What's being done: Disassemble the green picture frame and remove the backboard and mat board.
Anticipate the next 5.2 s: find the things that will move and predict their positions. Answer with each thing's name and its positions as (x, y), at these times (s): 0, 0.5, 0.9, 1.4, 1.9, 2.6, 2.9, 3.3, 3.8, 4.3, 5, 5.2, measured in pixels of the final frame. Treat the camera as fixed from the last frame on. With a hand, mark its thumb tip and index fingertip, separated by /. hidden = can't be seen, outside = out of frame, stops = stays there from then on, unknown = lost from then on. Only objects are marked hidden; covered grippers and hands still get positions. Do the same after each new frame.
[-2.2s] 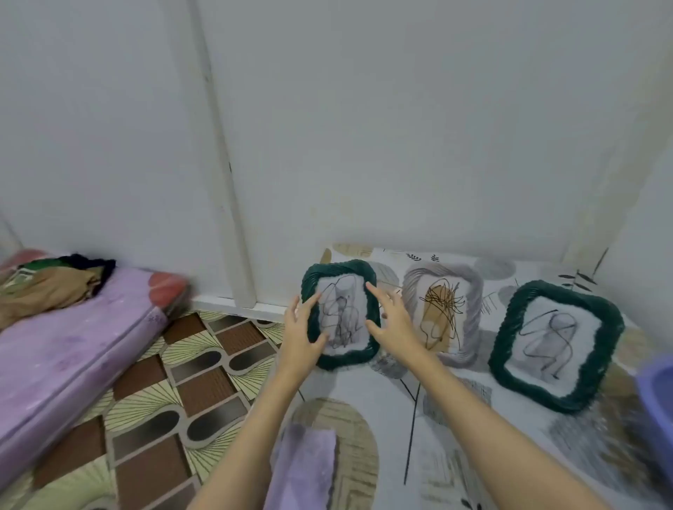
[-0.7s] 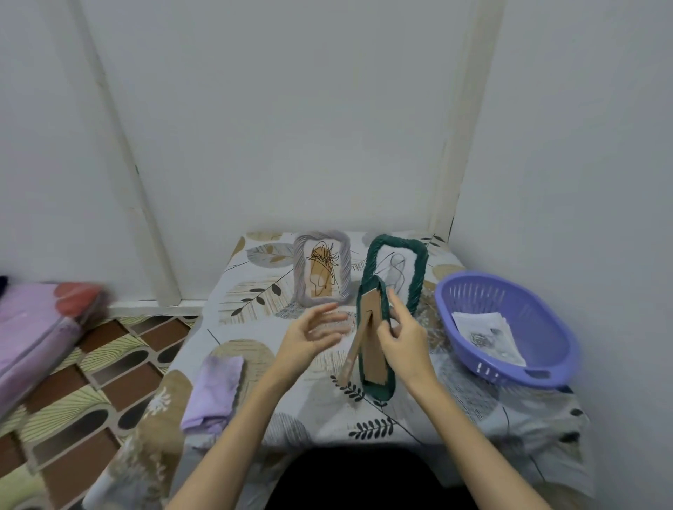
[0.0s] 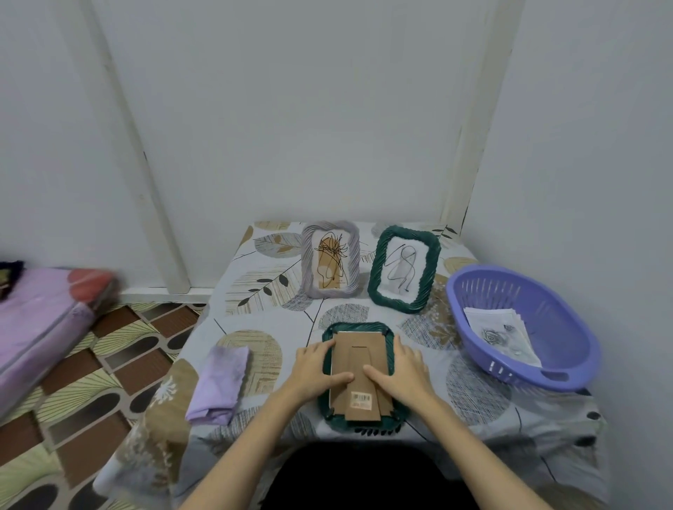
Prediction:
green picture frame: (363, 376) (360, 380) (360, 379) (360, 375) (359, 372) (355, 365) (355, 364) (355, 364) (345, 367) stops
brown cardboard backboard: (361, 375) (359, 377) (359, 376) (359, 373) (358, 368) (353, 362) (353, 362) (353, 362) (346, 363) (346, 358) (351, 346) (376, 340)
left hand: (354, 372)/(333, 337) (354, 364)/(333, 335) (351, 359)/(335, 333) (352, 357)/(335, 324) (350, 390)/(339, 347) (336, 406)/(332, 391) (332, 406)/(332, 391) (332, 406)/(335, 398) (319, 369)/(315, 348) (310, 373)/(320, 358) (330, 365)/(329, 336) (329, 377)/(322, 343)
right hand: (361, 362)/(397, 330) (361, 362)/(379, 338) (361, 363)/(377, 336) (355, 359)/(374, 330) (370, 401)/(382, 352) (371, 413)/(380, 390) (377, 414)/(374, 386) (376, 414)/(373, 390) (343, 368)/(366, 343) (338, 371)/(351, 347) (345, 363)/(363, 336) (371, 356)/(390, 335)

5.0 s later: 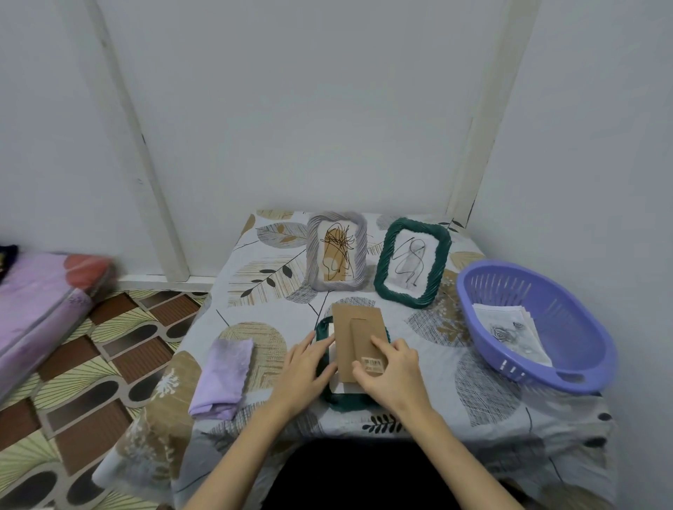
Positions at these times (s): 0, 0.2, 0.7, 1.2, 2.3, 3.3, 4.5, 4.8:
green picture frame: (353, 365) (356, 363) (340, 364) (340, 364) (330, 363) stops
brown cardboard backboard: (360, 342) (386, 337) (413, 357) (394, 355) (404, 358) stops
white mat board: (334, 363) (334, 363) (334, 363) (334, 363) (329, 354) (361, 323) (466, 349) (457, 354)
purple plastic basket: (536, 326) (536, 326) (536, 326) (536, 326) (536, 326) (536, 326) (552, 322) (529, 329)
left hand: (338, 360)/(336, 331) (337, 373)/(328, 337) (306, 365)/(310, 338) (305, 359)/(299, 339) (326, 345)/(306, 310) (348, 326)/(353, 303) (454, 358)/(461, 338) (448, 330)/(442, 313)
right hand: (354, 359)/(372, 332) (381, 353)/(399, 331) (403, 370)/(423, 344) (381, 374)/(399, 361) (340, 389)/(340, 358) (452, 329)/(456, 302) (522, 323)/(514, 296) (489, 354)/(472, 322)

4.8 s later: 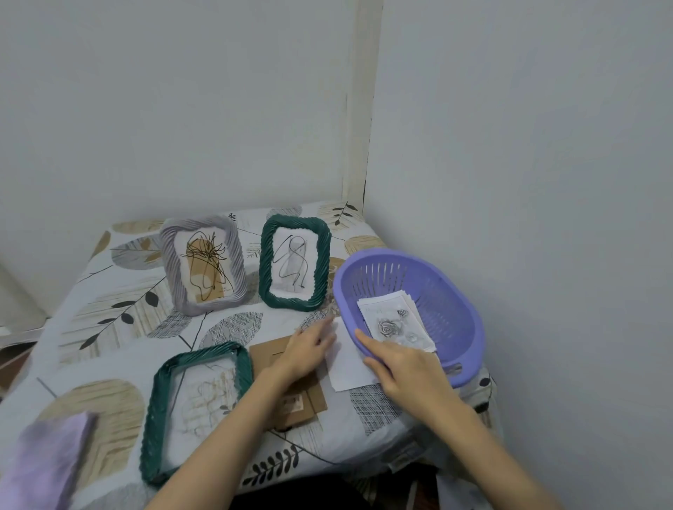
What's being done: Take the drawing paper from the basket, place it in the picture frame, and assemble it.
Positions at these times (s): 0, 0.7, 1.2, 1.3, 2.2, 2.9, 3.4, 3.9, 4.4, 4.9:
green picture frame: (198, 408) (198, 408) (198, 408) (198, 408) (198, 408) (198, 408) (198, 408) (198, 408) (214, 420) (213, 418)
brown cardboard backboard: (289, 387) (289, 387) (289, 387) (289, 387) (289, 387) (289, 387) (289, 387) (275, 380) (219, 401) (217, 411)
drawing paper with gray sketch: (395, 323) (399, 323) (371, 302) (367, 309) (173, 406) (165, 438) (145, 451) (116, 476) stops
left hand: (337, 331)/(332, 312) (356, 320)/(342, 283) (343, 290)/(342, 267) (335, 285)/(344, 266) (181, 405)/(182, 361) (189, 431)/(186, 389) (186, 441)/(180, 387) (182, 453)/(173, 386) (188, 442)/(178, 389) (186, 448)/(176, 394)
right hand: (367, 359)/(351, 324) (413, 345)/(426, 308) (389, 302)/(391, 304) (364, 316)/(368, 313) (217, 392)/(216, 361) (228, 420)/(225, 394) (219, 419)/(222, 387) (269, 386)/(296, 363) (221, 404)/(233, 364) (214, 413)/(232, 373)

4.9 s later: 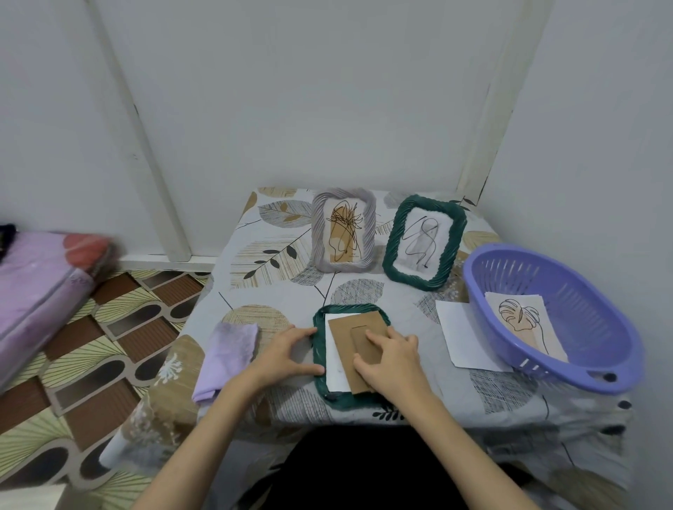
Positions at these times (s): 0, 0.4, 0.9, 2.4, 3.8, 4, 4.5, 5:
green picture frame: (353, 355) (357, 358) (361, 357) (367, 358) stops
left hand: (333, 372)/(317, 330) (335, 361)/(330, 319) (336, 369)/(327, 320) (362, 377)/(346, 326) (362, 371)/(350, 326) (350, 390)/(342, 341) (350, 391)/(337, 344) (363, 359)/(349, 321)
right hand: (355, 351)/(367, 324) (350, 352)/(365, 330) (352, 352)/(366, 328) (398, 387)/(392, 351) (375, 386)/(370, 352) stops

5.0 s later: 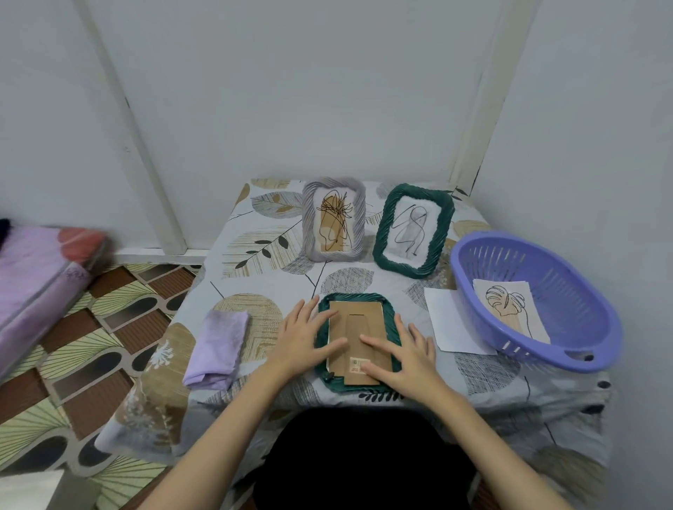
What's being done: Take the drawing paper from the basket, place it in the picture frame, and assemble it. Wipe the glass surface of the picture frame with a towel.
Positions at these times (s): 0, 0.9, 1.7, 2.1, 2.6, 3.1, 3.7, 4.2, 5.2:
green picture frame: (356, 343) (360, 342) (359, 343) (360, 343) (360, 344) (361, 333) (370, 293) (350, 321) (347, 337)
drawing paper with gray sketch: hidden hidden hidden hidden hidden hidden (368, 293) (349, 318) (345, 334)
lilac towel: (217, 349) (217, 349) (217, 349) (217, 349) (217, 349) (217, 349) (217, 349) (217, 349) (199, 357)
left hand: (349, 342)/(338, 307) (354, 335)/(344, 304) (343, 314)/(334, 292) (344, 314)/(336, 299) (342, 313)/(331, 290) (333, 322)/(330, 295) (351, 287)/(352, 272) (338, 344)/(313, 297) (252, 313)/(249, 310)
right hand: (362, 368)/(357, 338) (377, 306)/(375, 295) (374, 318)/(380, 302) (372, 319)/(380, 303) (371, 318)/(382, 302) (362, 337)/(369, 308) (392, 288)/(389, 249) (366, 332)/(385, 291) (368, 345)/(385, 314)

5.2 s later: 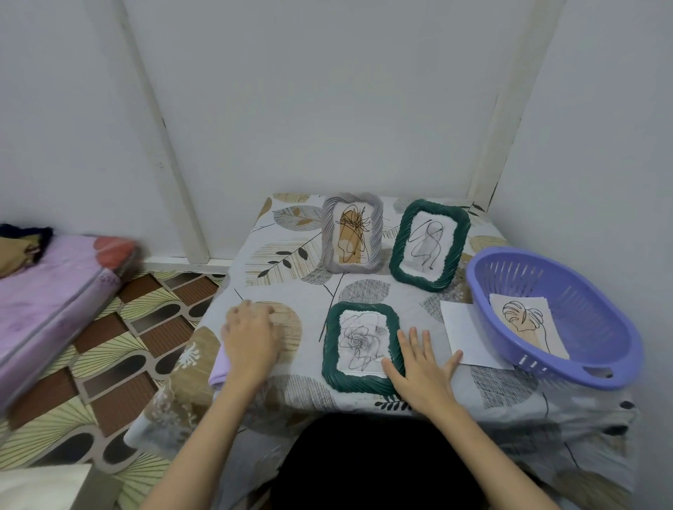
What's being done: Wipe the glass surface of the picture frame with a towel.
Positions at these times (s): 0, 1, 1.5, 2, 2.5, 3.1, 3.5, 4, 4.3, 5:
lilac towel: (223, 360) (391, 311) (371, 336) (372, 330) (367, 322) (355, 346) (357, 347) (354, 322) (361, 328) (356, 353)
left hand: (274, 320)/(271, 317) (339, 313)/(336, 293) (344, 367)/(339, 306) (343, 374)/(337, 307) (342, 373)/(336, 307) (342, 373)/(336, 307) (342, 373)/(336, 307) (343, 373)/(336, 307) (343, 372)/(336, 307) (346, 371)/(335, 313)
right hand: (383, 354)/(400, 325) (389, 316)/(386, 299) (372, 343)/(373, 329) (372, 335)/(377, 326) (369, 338)/(371, 318) (360, 352)/(352, 340) (362, 355)/(353, 345) (343, 321)/(339, 311) (356, 333)/(349, 326) (356, 360)/(348, 351)

